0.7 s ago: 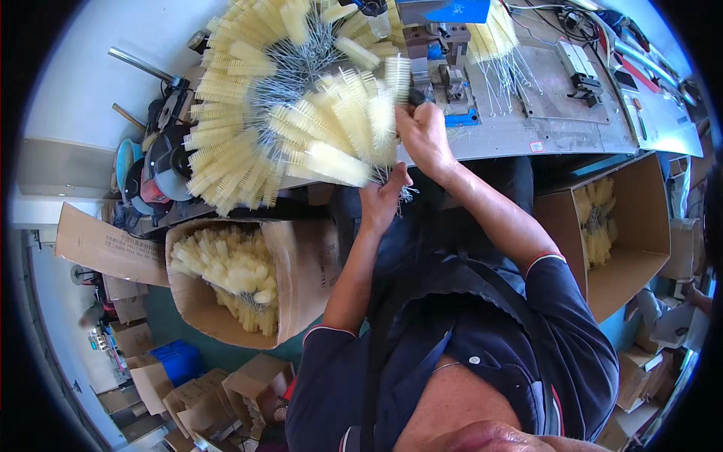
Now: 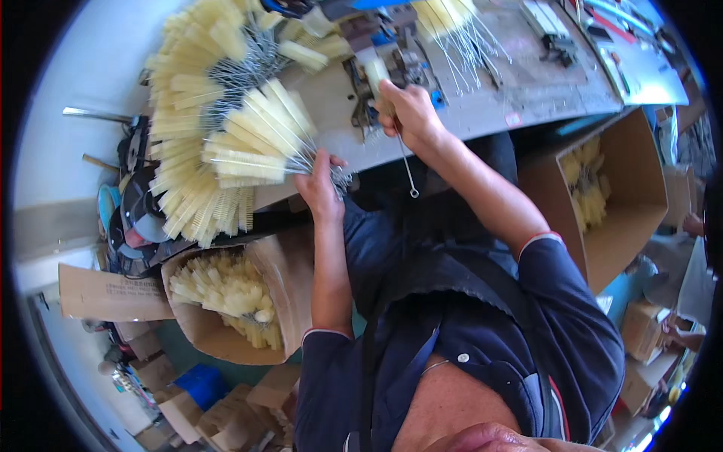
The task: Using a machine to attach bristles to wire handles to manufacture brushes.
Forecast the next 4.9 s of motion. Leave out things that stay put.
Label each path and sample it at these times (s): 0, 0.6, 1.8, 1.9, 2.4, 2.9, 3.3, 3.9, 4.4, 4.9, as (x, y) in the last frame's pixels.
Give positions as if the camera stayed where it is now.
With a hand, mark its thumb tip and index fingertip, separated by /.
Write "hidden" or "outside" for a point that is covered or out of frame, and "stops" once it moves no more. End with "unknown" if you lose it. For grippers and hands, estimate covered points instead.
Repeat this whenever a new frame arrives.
bunch of yellow wire-handled brushes: (271, 141) (268, 125) (264, 133) (265, 128) (271, 145) (279, 206) (241, 247) (245, 163) stops
yellow brush with wire handle: (381, 88) (365, 87) (457, 44) (468, 16) hidden hidden hidden hidden hidden hidden
yellow brush with wire handle: hidden hidden hidden hidden hidden (376, 96) (403, 78) (358, 71) (358, 95) (410, 78)
left hand: (320, 152)/(319, 151) (313, 134)/(305, 128) (298, 140)/(303, 136) (301, 138)/(302, 132) (331, 152)/(323, 145) (343, 192)/(339, 186) (291, 209)/(271, 204) (298, 144)/(284, 140) stops
right hand: (382, 79)/(377, 106) (354, 87)/(357, 99) (453, 49)/(457, 82) (459, 22)/(468, 49) (382, 98)/(388, 108) (368, 104)/(369, 131) (401, 86)/(399, 108) (388, 70)/(373, 86) (360, 99)/(362, 118) (413, 75)/(417, 98)

